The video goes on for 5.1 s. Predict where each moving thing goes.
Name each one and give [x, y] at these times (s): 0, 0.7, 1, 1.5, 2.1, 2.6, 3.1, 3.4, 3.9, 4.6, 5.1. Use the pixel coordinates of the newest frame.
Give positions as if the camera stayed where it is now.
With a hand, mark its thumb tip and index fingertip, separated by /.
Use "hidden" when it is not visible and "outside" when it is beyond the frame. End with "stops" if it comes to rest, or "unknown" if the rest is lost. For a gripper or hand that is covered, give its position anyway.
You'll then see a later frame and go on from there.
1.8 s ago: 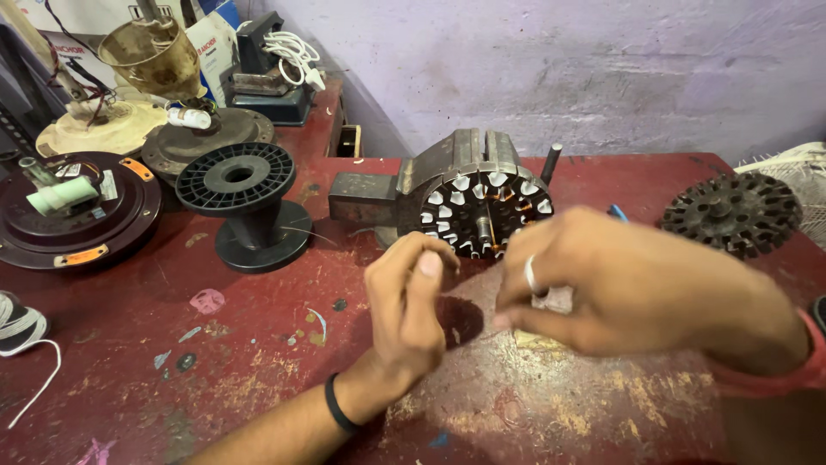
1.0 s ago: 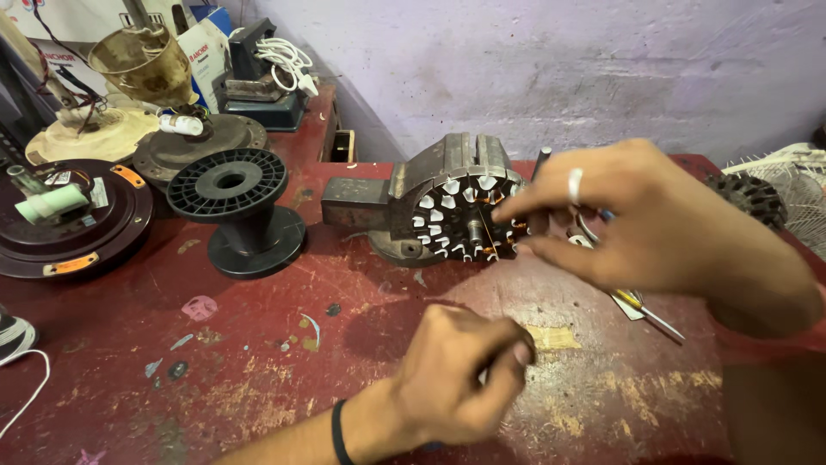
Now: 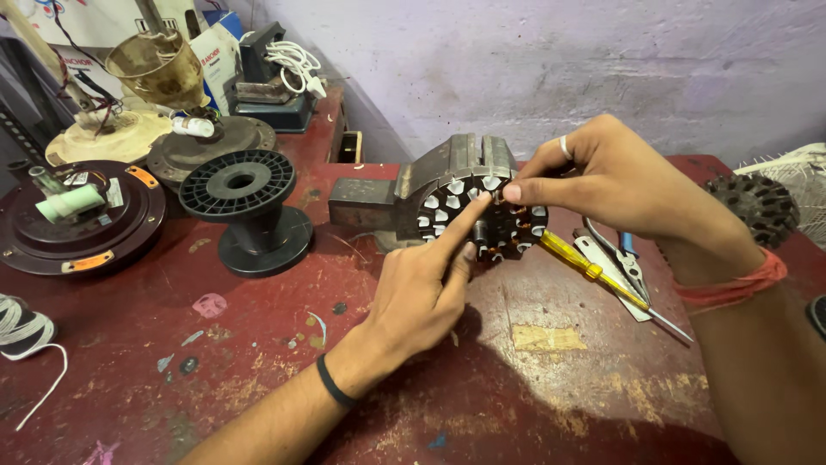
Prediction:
thin copper wire: [498, 200] [498, 196] [495, 193] [482, 185] [464, 208] [468, 211] [474, 222] [477, 228] [484, 239] [489, 255] [495, 271]
left hand: [473, 249]/[488, 187] [468, 243]/[484, 190] [466, 246]/[481, 189] [466, 242]/[477, 192] [464, 243]/[481, 226] [473, 249]/[491, 238] [479, 261]/[498, 261] [481, 271]/[497, 271] [491, 285]/[508, 285] [496, 290]/[516, 278] [515, 338]/[519, 316]
right hand: [513, 195]/[512, 196] [513, 174]/[516, 162] [517, 169]/[515, 162] [513, 178]/[499, 161] [502, 196]/[487, 167] [501, 198]/[486, 166] [501, 208]/[485, 181] [501, 210]/[485, 182] [500, 205]/[486, 165] [490, 205]/[489, 150] [501, 260]/[483, 236]

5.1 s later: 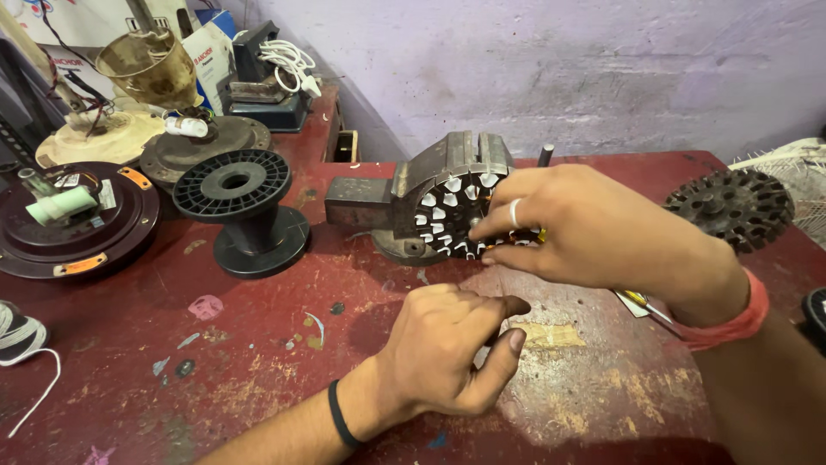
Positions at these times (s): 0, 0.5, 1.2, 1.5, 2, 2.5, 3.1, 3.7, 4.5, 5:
thin copper wire: [493, 271] [510, 245] [494, 189] [491, 184] [475, 180] [471, 187] [466, 196] [466, 225] [476, 243] [478, 228]
left hand: [514, 338]/[518, 316] [475, 271]/[487, 211] [473, 258]/[472, 199] [475, 262]/[475, 195] [466, 254]/[469, 187] [460, 255]/[469, 199] [454, 261]/[463, 210] [454, 279]/[471, 258] [473, 304]/[486, 283] [469, 266]/[476, 247]
right hand: [499, 259]/[481, 235] [536, 299]/[524, 287] [514, 157]/[508, 146] [502, 151]/[503, 141] [511, 191]/[498, 158] [498, 205]/[482, 163] [490, 210]/[475, 166] [487, 215]/[477, 180] [485, 208]/[482, 162] [491, 210]/[487, 154]

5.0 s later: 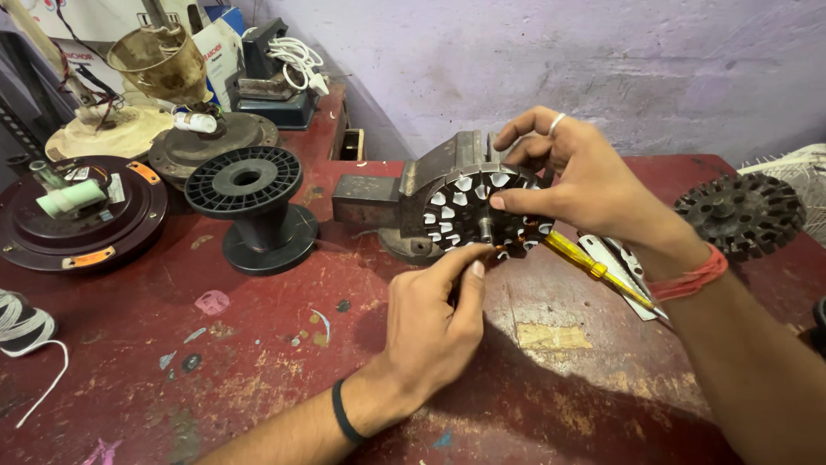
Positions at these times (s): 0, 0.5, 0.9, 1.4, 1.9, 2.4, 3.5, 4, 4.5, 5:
black plastic spool: [256, 209] [256, 209] [256, 209] [256, 209] [287, 219] [299, 215] [225, 233] stops
thin copper wire: [488, 226] [495, 247] [492, 249] [461, 233] [505, 215] [514, 228] [540, 260] [542, 261] [512, 220] [517, 224]
left hand: [478, 264]/[486, 245] [491, 303]/[500, 272] [458, 265]/[461, 252] [397, 223]/[396, 223] [415, 209]/[415, 200] [315, 192]/[305, 153] [280, 235]/[245, 180] [406, 198]/[427, 149] [501, 279]/[510, 260] [491, 311]/[521, 266]
right hand: [501, 209]/[498, 152] [510, 235]/[494, 208] [525, 261]/[516, 247] [525, 250]/[517, 236] [520, 278]/[499, 262] [538, 330]/[519, 326] [608, 348]/[585, 347] [605, 351]/[581, 350] [549, 222]/[527, 200] [520, 208]/[512, 193]

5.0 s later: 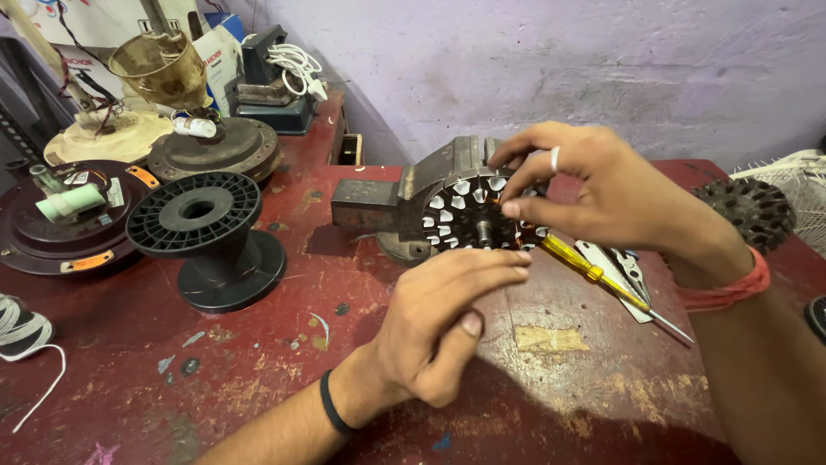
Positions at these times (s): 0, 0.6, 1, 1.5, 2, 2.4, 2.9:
thin copper wire: [508, 230] [508, 199] [501, 190] [504, 187] [479, 191] [467, 217] [482, 233]
left hand: [483, 317]/[512, 272] [476, 262]/[504, 199] [487, 230]/[488, 200] [473, 221]/[487, 203] [471, 226]/[485, 222] [471, 242]/[478, 256] [488, 275]/[478, 293]
right hand: [512, 214]/[505, 199] [520, 204]/[508, 192] [516, 174]/[508, 171] [515, 157]/[518, 149] [520, 164]/[498, 164] [507, 188]/[486, 168] [501, 216]/[483, 184]

